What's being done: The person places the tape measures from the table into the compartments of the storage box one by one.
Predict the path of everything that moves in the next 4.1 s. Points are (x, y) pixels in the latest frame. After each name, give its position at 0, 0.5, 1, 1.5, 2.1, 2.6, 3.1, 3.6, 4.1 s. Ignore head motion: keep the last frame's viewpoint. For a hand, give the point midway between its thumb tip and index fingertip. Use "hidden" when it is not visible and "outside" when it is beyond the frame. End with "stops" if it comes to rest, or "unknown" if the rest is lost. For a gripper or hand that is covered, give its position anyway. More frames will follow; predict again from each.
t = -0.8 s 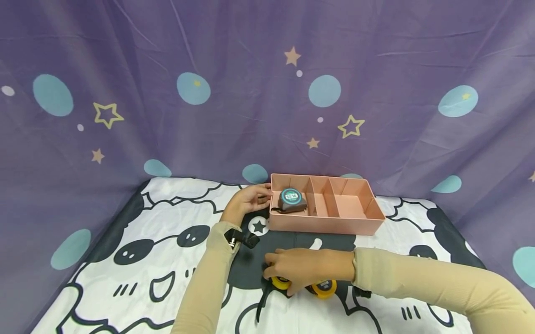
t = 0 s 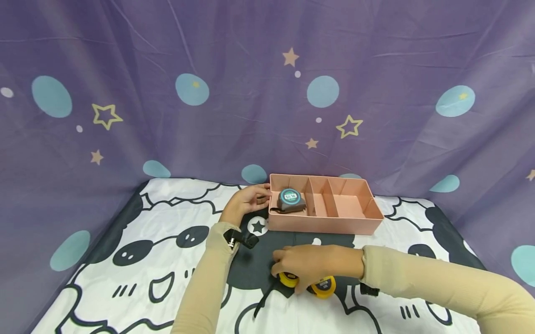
yellow and black tape measure with strap: (288, 277) (291, 268) (298, 254) (304, 244) (311, 231) (315, 220) (318, 209) (321, 200) (324, 187)
right hand: (278, 288) (280, 277) (286, 263) (293, 254) (300, 243) (304, 232) (304, 223) (308, 216) (312, 200)

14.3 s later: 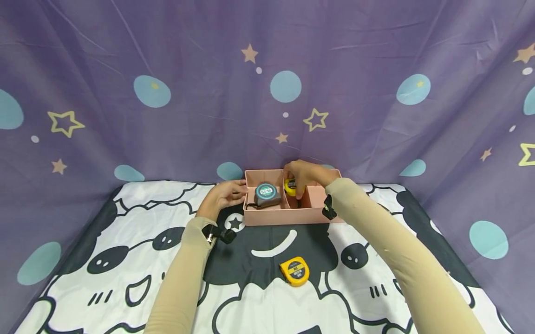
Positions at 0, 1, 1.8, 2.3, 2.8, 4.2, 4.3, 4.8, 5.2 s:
right hand: (285, 189) (287, 193) (288, 198) (287, 196) (286, 193) (294, 201) (294, 200) (293, 199) (287, 191)

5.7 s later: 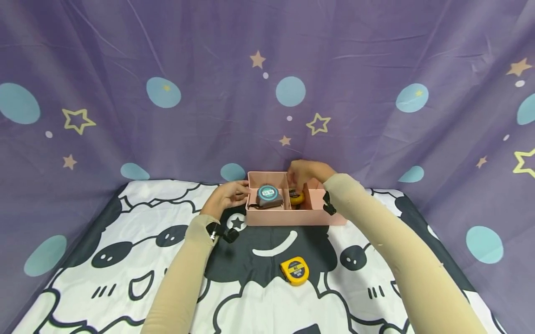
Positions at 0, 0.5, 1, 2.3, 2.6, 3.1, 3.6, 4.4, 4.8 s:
right hand: (289, 189) (284, 189) (273, 202) (279, 272) (279, 273) (281, 274) (280, 275) (279, 277) (281, 271)

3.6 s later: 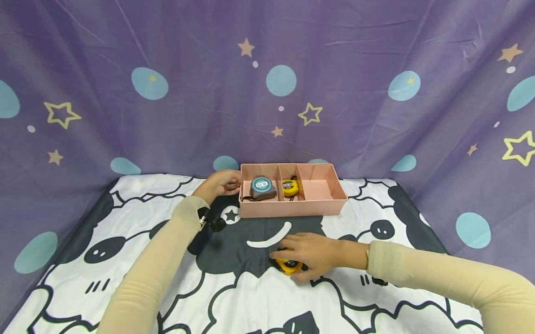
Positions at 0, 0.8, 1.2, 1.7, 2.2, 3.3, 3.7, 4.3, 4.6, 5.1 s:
orange-yellow tape measure: (289, 262) (289, 263) (287, 254) (285, 234) (287, 209) (304, 181) (315, 174) (320, 172) stops
right hand: (273, 267) (272, 270) (274, 263) (273, 242) (274, 215) (290, 186) (300, 177) (306, 175) stops

